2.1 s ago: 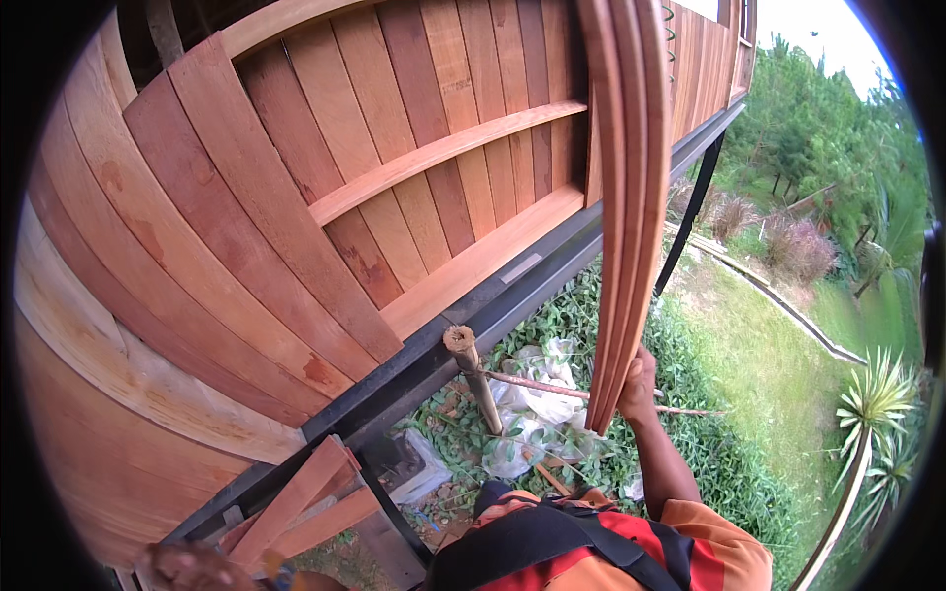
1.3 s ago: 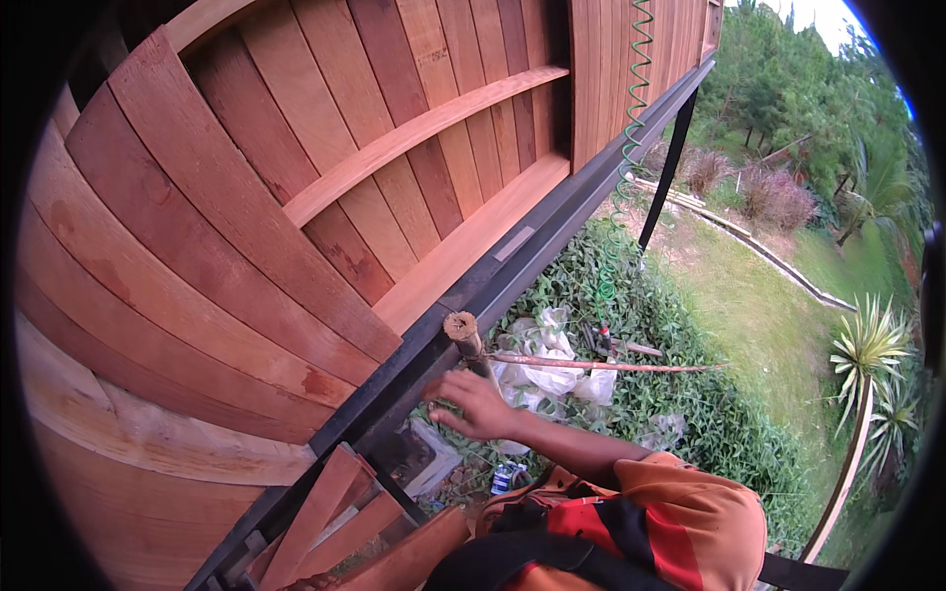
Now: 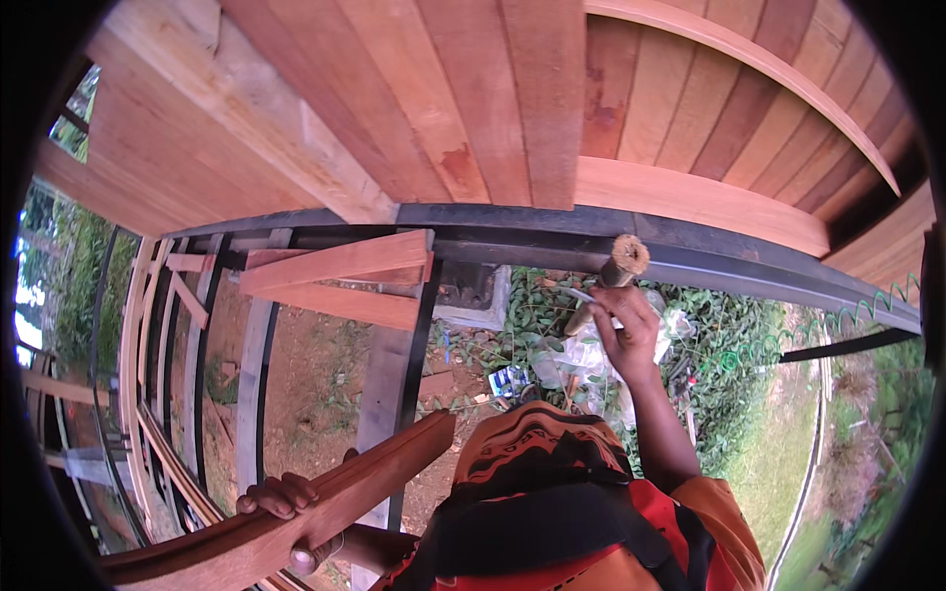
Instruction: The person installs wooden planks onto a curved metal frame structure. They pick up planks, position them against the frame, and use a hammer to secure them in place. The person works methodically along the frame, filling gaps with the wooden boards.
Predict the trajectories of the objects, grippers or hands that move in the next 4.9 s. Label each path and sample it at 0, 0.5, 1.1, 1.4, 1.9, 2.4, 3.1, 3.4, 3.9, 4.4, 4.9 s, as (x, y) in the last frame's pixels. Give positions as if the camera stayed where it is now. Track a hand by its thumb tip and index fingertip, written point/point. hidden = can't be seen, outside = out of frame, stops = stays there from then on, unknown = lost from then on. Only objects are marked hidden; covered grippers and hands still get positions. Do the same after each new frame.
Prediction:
glossy reddish wooden plank: (288, 529) (272, 565) (463, 494) (807, 459) hidden hidden (895, 163) (909, 175) (899, 179) (898, 183) hidden
light reddish wooden plank: hidden hidden hidden hidden (829, 331) (909, 275) hidden hidden (891, 144) (888, 158) hidden
pinkish red wooden plank: hidden hidden hidden hidden (160, 100) outside hidden hidden (881, 117) (877, 131) (868, 81)
left hand: (303, 559)/(242, 504) (323, 589)/(268, 547) (308, 478)/(295, 371) (520, 373)/(518, 236) (684, 326)/(658, 217) (752, 343)/(696, 228) (905, 193)/(897, 166) (892, 188)/(883, 170) (890, 180)/(878, 154) (886, 166)/(872, 145) (870, 162)/(860, 143)
right hand: (592, 312)/(592, 299) (391, 406)/(385, 397) (408, 459)/(391, 377) (556, 414)/(629, 324) (859, 220)/(893, 226) (839, 195)/(873, 206) (848, 199)/(853, 216) (842, 225)/(857, 214) (826, 217)/(855, 205) (825, 207)/(869, 199) (826, 207)/(866, 196)

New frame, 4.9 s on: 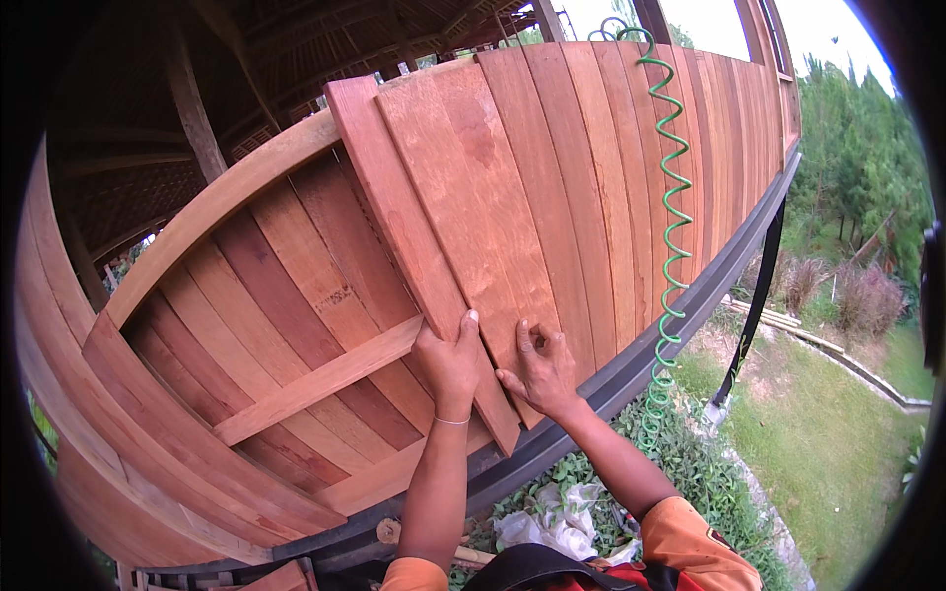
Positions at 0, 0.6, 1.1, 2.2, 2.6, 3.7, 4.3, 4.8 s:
glossy reddish wooden plank: (503, 207) (506, 210) (524, 270) hidden hidden (508, 216) stops
light reddish wooden plank: (454, 229) (460, 233) (487, 288) hidden hidden (460, 237) stops
pinkish red wooden plank: (414, 251) (414, 263) (438, 300) (471, 360) (480, 377) (445, 304) (410, 251) (422, 267)
dark pink wooden plank: outside outside outside outside outside (240, 582) (301, 325) (378, 272)
left hand: (470, 314)/(457, 308) (472, 322)/(442, 314) (467, 334)/(419, 336) (253, 560)/(264, 563) (267, 570)/(261, 589) (275, 574)/(230, 589) (448, 426)/(374, 422) (470, 399)/(415, 385)
right hand: (500, 374)/(520, 321) (516, 357)/(515, 322) (490, 385)/(521, 321) unknown

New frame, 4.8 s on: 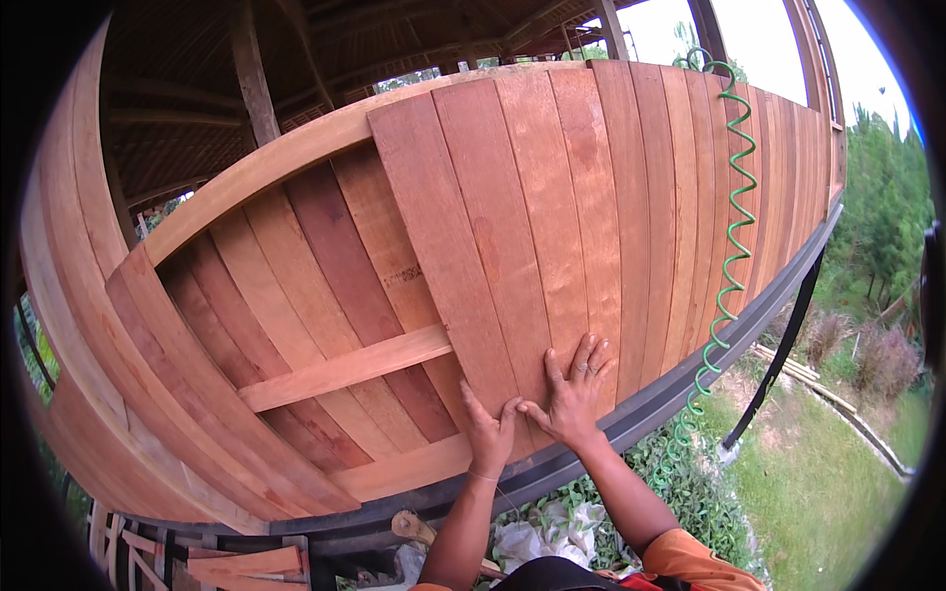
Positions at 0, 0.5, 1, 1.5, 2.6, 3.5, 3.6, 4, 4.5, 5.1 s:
dark pink wooden plank: (446, 259) (456, 280) stops
orange plank with small stain: (244, 561) (244, 561) (244, 564) (240, 571) (357, 290) (397, 280) (400, 293) (398, 293) (379, 284) (379, 284)
left hand: (514, 401)/(461, 379) (479, 446)/(431, 408) (264, 546)/(256, 563) (274, 556)/(254, 579) (472, 427)/(410, 414) (492, 418)/(484, 410) (490, 421)/(482, 412) (494, 425)/(461, 401) (484, 435)/(421, 401) (258, 560)/(256, 582)
right hand: (517, 404)/(549, 350) (535, 386)/(573, 335) (537, 382)/(576, 330) unknown

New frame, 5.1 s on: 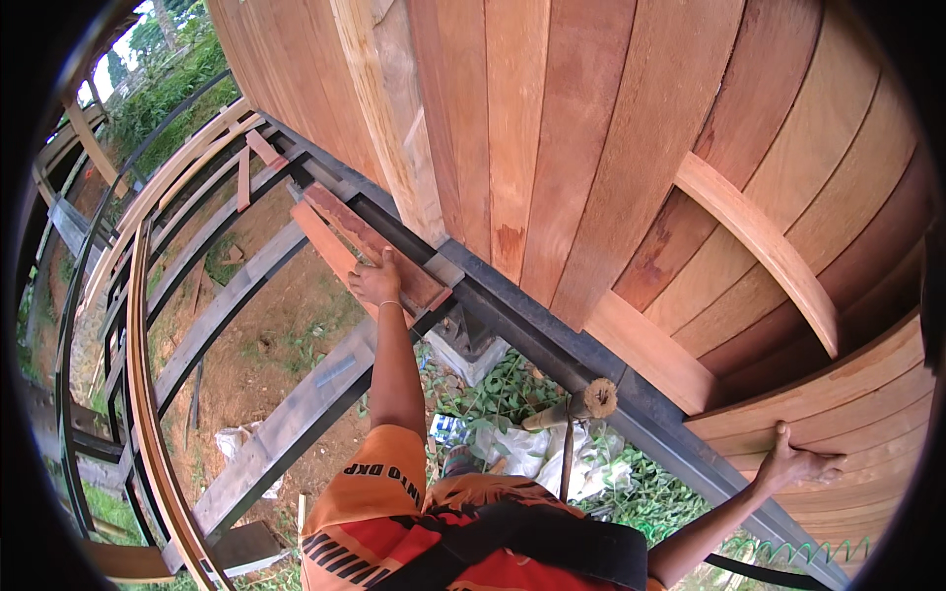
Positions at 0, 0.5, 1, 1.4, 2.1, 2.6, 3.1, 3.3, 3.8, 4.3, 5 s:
plain orange wooden plank: (333, 251) (345, 267) (325, 212) (841, 399) (823, 258) (860, 242) (853, 228) (865, 225) (863, 218) (857, 248) (876, 317)
left hand: (389, 249)/(360, 263) (363, 269)/(352, 282) (391, 311)/(372, 301) (636, 450)/(617, 393) (734, 372)/(710, 343) (746, 388)/(741, 355) (745, 381)/(750, 360) (748, 380)/(754, 354) (743, 379)/(748, 360) (739, 378)/(748, 368) (561, 397)/(580, 366)
right hand: (778, 421)/(845, 459) (778, 423)/(843, 461) (773, 420)/(841, 462) (776, 406)/(842, 450) (758, 404)/(838, 449) (758, 408)/(836, 458) (760, 403)/(837, 451) (768, 398)/(843, 448) (768, 392)/(844, 440) (737, 391)/(768, 372) (753, 397)/(795, 384)

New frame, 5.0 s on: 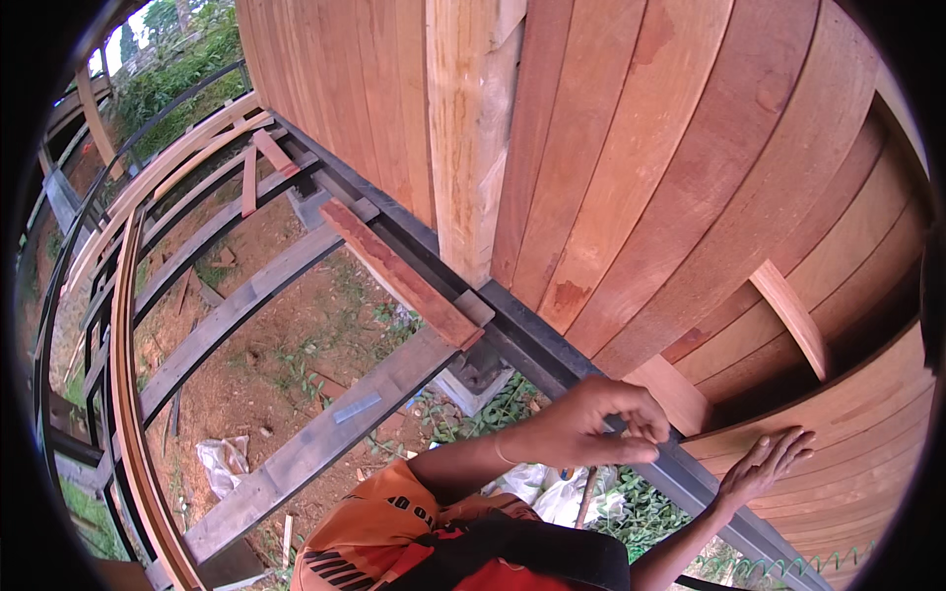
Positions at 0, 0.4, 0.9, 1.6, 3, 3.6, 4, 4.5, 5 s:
plank with purple streak: (399, 273) (416, 272) (395, 267) (424, 199) (847, 307) (874, 331) stops
plank with purple streak: hidden hidden hidden hidden (424, 280) (424, 280) (410, 275) (391, 276) (674, 182)
left hand: (652, 449)/(664, 422) (436, 251)/(419, 254) (418, 264)/(376, 264) (512, 347)/(424, 300) (756, 408)/(745, 367) (425, 268)/(416, 266) (444, 282)/(393, 273) (436, 298)/(380, 288) (695, 398)/(650, 310)
right hand: (769, 436)/(802, 425) (769, 442)/(807, 437) (747, 430)/(791, 418) (741, 432)/(783, 418) (727, 416)/(794, 417) (739, 419)/(805, 430) (745, 420)/(807, 431) (741, 422)/(806, 434) (730, 417)/(800, 426)

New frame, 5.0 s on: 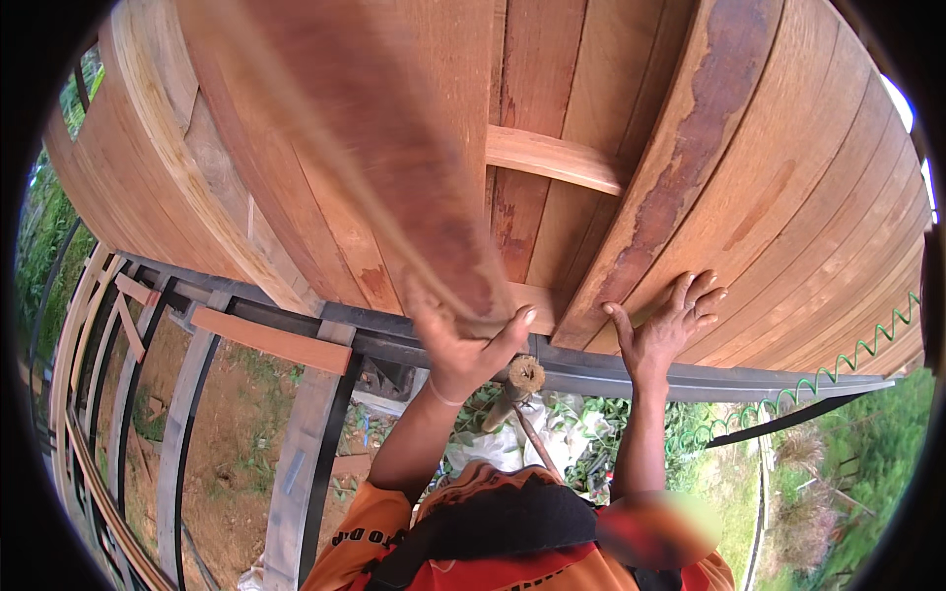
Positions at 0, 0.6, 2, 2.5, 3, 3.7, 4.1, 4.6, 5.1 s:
plank with purple streak: (370, 133) (643, 123) (631, 85) (634, 137) (633, 98) (621, 102) (640, 74) stops
smooth orange-brown wooden plank: (270, 340) (270, 340) (270, 340) (293, 333) (228, 328) (519, 102) (550, 91) (565, 87) (541, 68)
left hand: (519, 317)/(403, 265) (585, 304)/(533, 240) (299, 321)/(304, 314) (313, 315)/(292, 342) (268, 345)/(249, 352) (504, 272)/(454, 239) (526, 268)/(471, 232) (528, 278)/(481, 231) (522, 274)/(473, 227)
right hand: (608, 304)/(692, 271) (609, 305)/(697, 274) (553, 228)/(545, 200) (573, 226)/(573, 199) (562, 233)/(549, 193) (556, 234)/(565, 173) (557, 235)/(568, 182) (549, 226)/(555, 174) (470, 220)/(466, 180)

